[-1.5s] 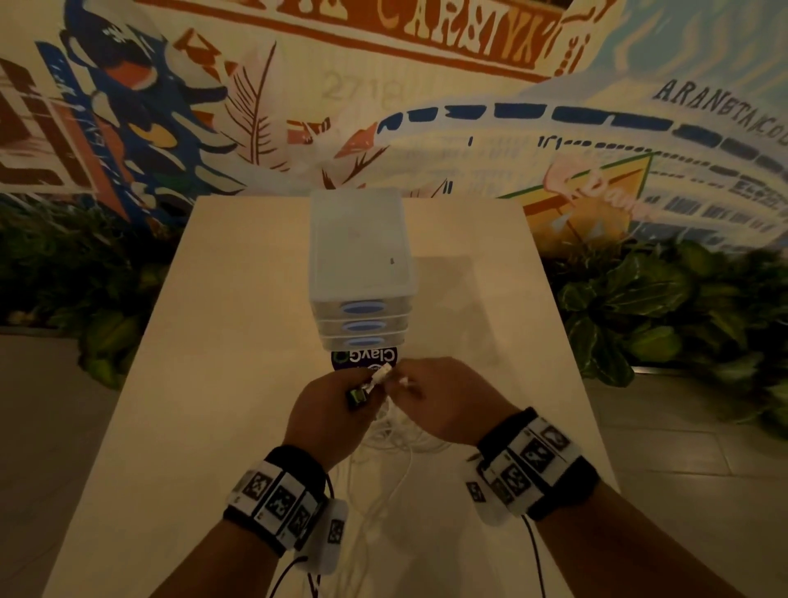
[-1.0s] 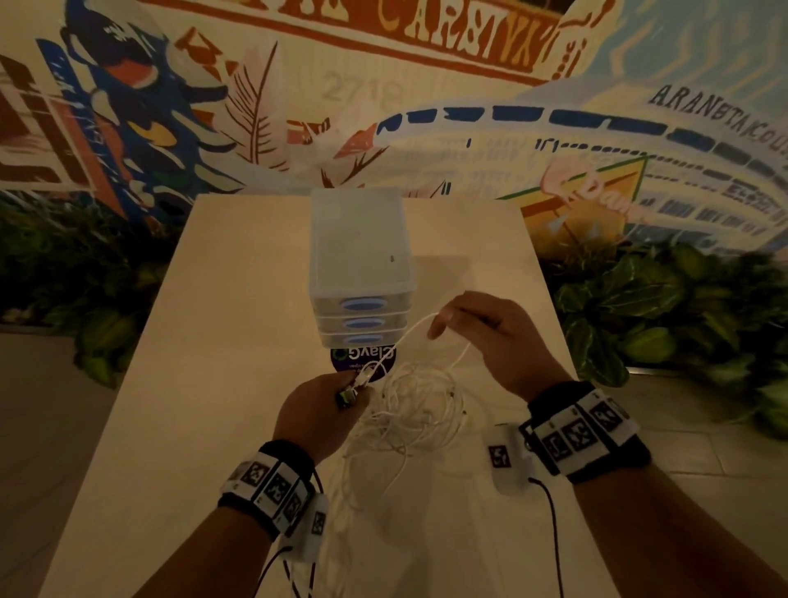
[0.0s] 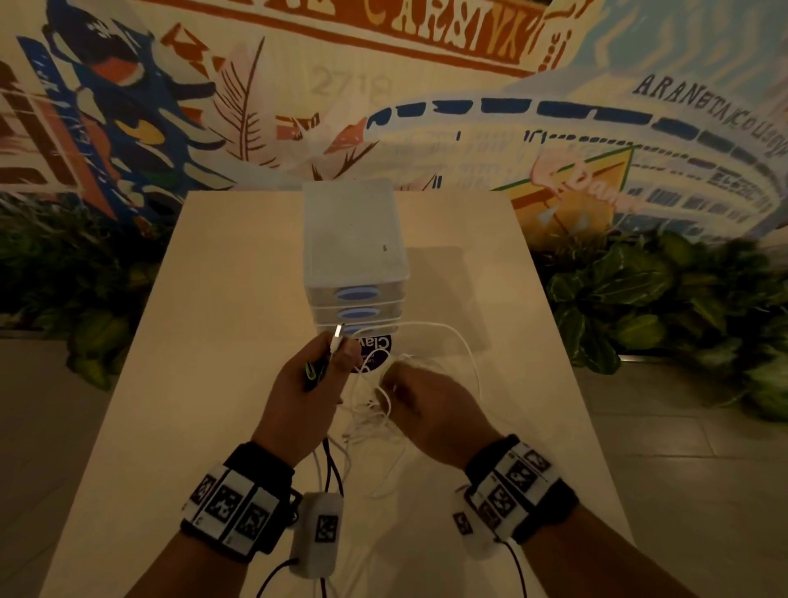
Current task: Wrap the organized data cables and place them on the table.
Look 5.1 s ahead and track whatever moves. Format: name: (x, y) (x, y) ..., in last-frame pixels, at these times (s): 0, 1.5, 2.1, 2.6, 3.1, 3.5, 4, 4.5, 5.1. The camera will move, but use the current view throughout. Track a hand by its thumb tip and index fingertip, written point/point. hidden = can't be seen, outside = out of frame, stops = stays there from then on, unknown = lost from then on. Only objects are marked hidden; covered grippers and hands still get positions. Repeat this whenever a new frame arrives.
bundle of black and white data cables: (319, 369) (277, 392) (333, 371) (375, 372) (333, 366) (319, 359) (320, 373) (382, 389) (374, 397)
tangled pile of white cables: (373, 413) (373, 413) (373, 413) (373, 413) (373, 413) (426, 434) (426, 399) (427, 430) (423, 416)
left hand: (347, 345)/(358, 364) (273, 333)/(301, 380) (369, 355)/(375, 348) (408, 364)/(418, 362) (367, 346)/(385, 345) (353, 334)/(372, 337) (355, 359)/(371, 357) (400, 388)/(390, 382) (406, 396)/(402, 402)
right hand: (376, 397)/(384, 397) (468, 392)/(458, 411) (445, 320)/(419, 322) (434, 352)/(429, 301) (423, 381)/(423, 379) (403, 380)/(396, 378) (442, 328)/(434, 332) (442, 342)/(434, 344) (469, 325)/(459, 325)

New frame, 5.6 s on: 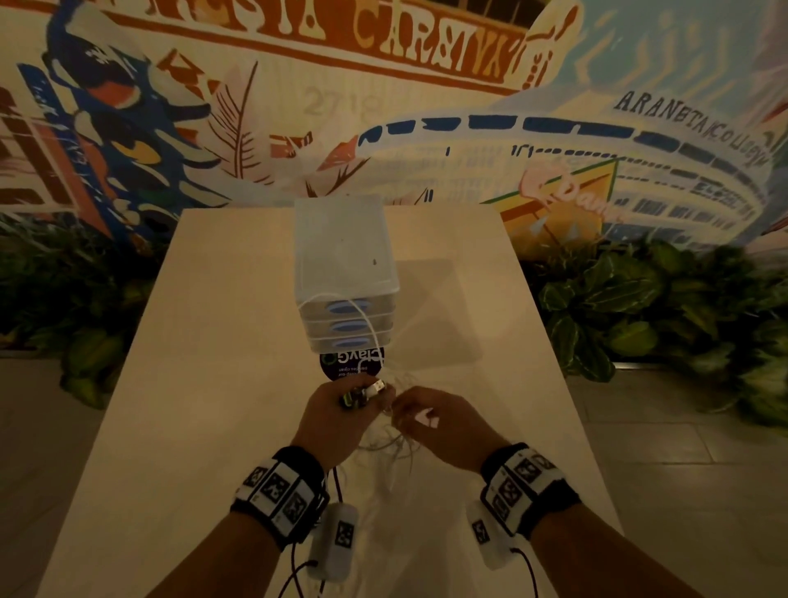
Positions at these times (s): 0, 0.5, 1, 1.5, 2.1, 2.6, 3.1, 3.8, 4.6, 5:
bundle of black and white data cables: (361, 396) (362, 408) (365, 413) (300, 390) (297, 393) (247, 432) (245, 429) (210, 422) (204, 411) (171, 414)
tangled pile of white cables: (389, 436) (389, 444) (398, 444) (381, 450) stops
left hand: (389, 394)/(388, 398) (390, 400)/(395, 394) (386, 405)/(379, 416) (326, 369)/(329, 394) (331, 379)/(324, 377) (263, 364)/(279, 385) (235, 355)/(266, 381) (202, 329)/(225, 376) (192, 318)/(228, 359) (151, 312)/(183, 360)
right hand: (401, 416)/(394, 412) (394, 404)/(392, 418) (430, 365)/(419, 377) (559, 355)/(544, 356) (448, 307)/(442, 328) (348, 416)/(374, 414) (287, 445)/(312, 438) (433, 349)/(435, 371) (317, 463)/(308, 409) (304, 425)/(325, 432)

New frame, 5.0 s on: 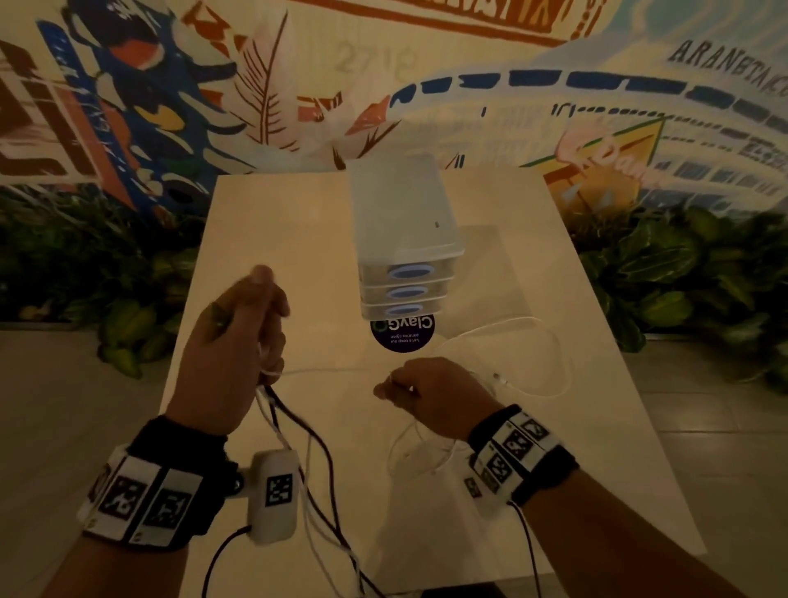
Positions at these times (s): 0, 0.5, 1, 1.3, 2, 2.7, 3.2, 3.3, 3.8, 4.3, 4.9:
bundle of black and white data cables: (262, 374) (339, 352) (343, 356) (265, 316) (346, 311) (382, 318) (312, 287) (305, 285) (351, 315) (348, 309) (335, 317)
tangled pile of white cables: (425, 446) (425, 446) (425, 446) (425, 446) (425, 446) (425, 446) (425, 446) (425, 446) (470, 358) (459, 363) (446, 370)
left hand: (257, 267)/(282, 317) (385, 335)/(391, 319) (387, 339)/(389, 328) (296, 277)/(299, 271) (386, 285)/(398, 286) (416, 304)/(419, 296) (356, 242)/(368, 245) (342, 242)/(355, 247) (389, 292)/(390, 304) (379, 287)/(385, 307) (368, 292)/(367, 309)
right hand: (378, 387)/(393, 394) (367, 350)/(374, 357) (373, 353)/(380, 364) (402, 366)/(409, 378) (397, 345)/(399, 358) (399, 324)/(391, 320) (430, 348)/(424, 352) (434, 330)/(428, 340) (446, 293)/(434, 302) (450, 328)/(475, 326) (440, 335)/(446, 349)

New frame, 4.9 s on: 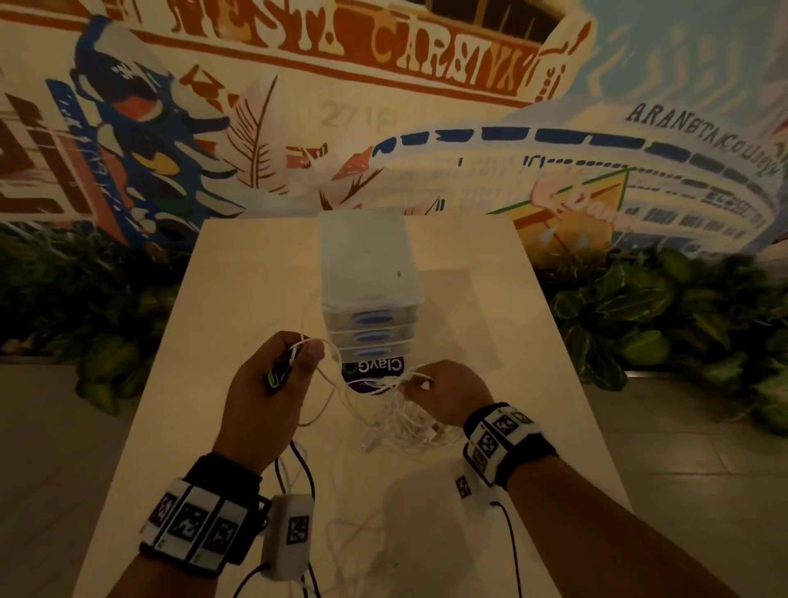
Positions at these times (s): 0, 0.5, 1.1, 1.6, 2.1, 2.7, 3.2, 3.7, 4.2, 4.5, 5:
bundle of black and white data cables: (283, 370) (281, 375) (318, 391) (370, 454) (244, 515) (228, 505) (208, 468) (216, 546) (272, 473) (299, 449) (308, 421)
tangled pile of white cables: (404, 417) (400, 413) (421, 415) stops
left hand: (315, 346)/(317, 361) (313, 350)/(312, 365) (370, 364)/(380, 376) (434, 427)/(427, 467) (298, 394)/(292, 448) (291, 383)/(300, 430) (184, 335)/(221, 356) (200, 482)/(285, 403) (313, 417)/(331, 363) (349, 434)/(369, 397) (346, 387)/(361, 387)
right hand: (401, 381)/(409, 394) (412, 413)/(414, 423) (531, 560)/(535, 579) (520, 507)/(514, 391) (377, 496)/(350, 432) (353, 431)/(359, 471) unknown

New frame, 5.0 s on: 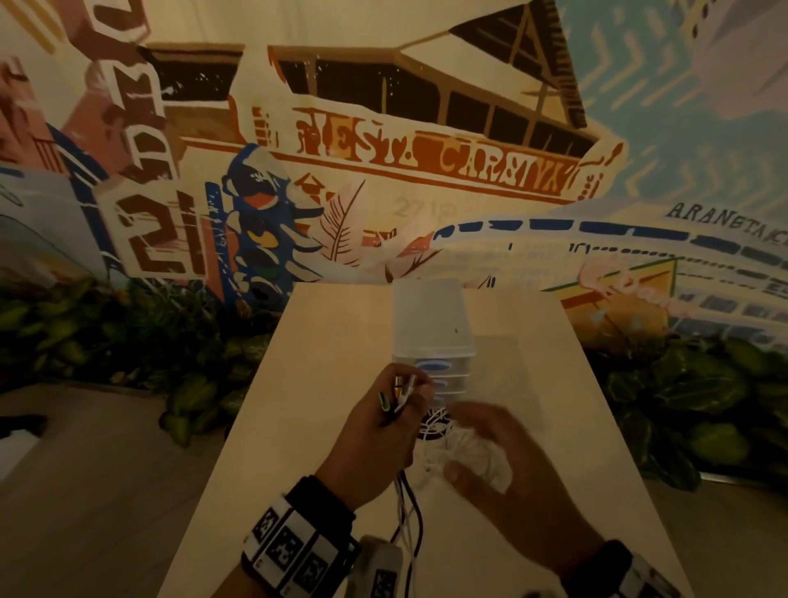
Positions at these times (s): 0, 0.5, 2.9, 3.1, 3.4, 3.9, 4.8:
bundle of black and white data cables: (398, 409) (417, 525) (388, 401) (395, 402) (445, 419) (498, 542) (488, 425)
left hand: (425, 388)/(435, 390) (444, 421)/(445, 389) (402, 377)/(426, 399) (410, 384)/(433, 404) (463, 413)/(478, 436) (499, 462)/(500, 453) (526, 430)/(519, 460)
right hand: (446, 468)/(451, 406) (396, 398)/(370, 387) unknown

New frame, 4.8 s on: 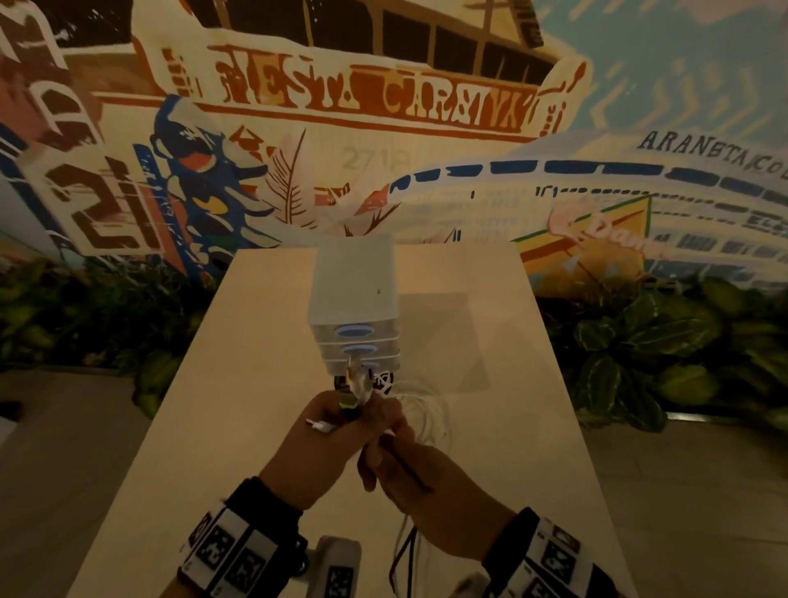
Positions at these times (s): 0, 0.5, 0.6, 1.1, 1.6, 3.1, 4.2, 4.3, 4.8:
bundle of black and white data cables: (357, 401) (273, 396) (270, 392) (285, 394) (313, 424) (313, 419) (347, 469) (352, 481) (333, 431)
tangled pile of white cables: (421, 413) (421, 413) (421, 413) (421, 413) (414, 427) (386, 435) (387, 437) (386, 439) (393, 435)
left hand: (390, 406)/(394, 437) (290, 379)/(287, 419) (288, 379)/(290, 414) (303, 388)/(306, 414) (328, 422)/(326, 445) (328, 415)/(328, 422) (366, 476)/(371, 462) (373, 493)/(379, 475) (356, 448)/(351, 422)
right hand: (375, 445)/(372, 486) (419, 495)/(410, 503) (418, 479)/(412, 490) (359, 430)/(372, 444) (336, 444)/(357, 471) (390, 399)/(386, 412) (409, 427)/(407, 435) (415, 428)/(407, 421) (420, 411)/(403, 409)

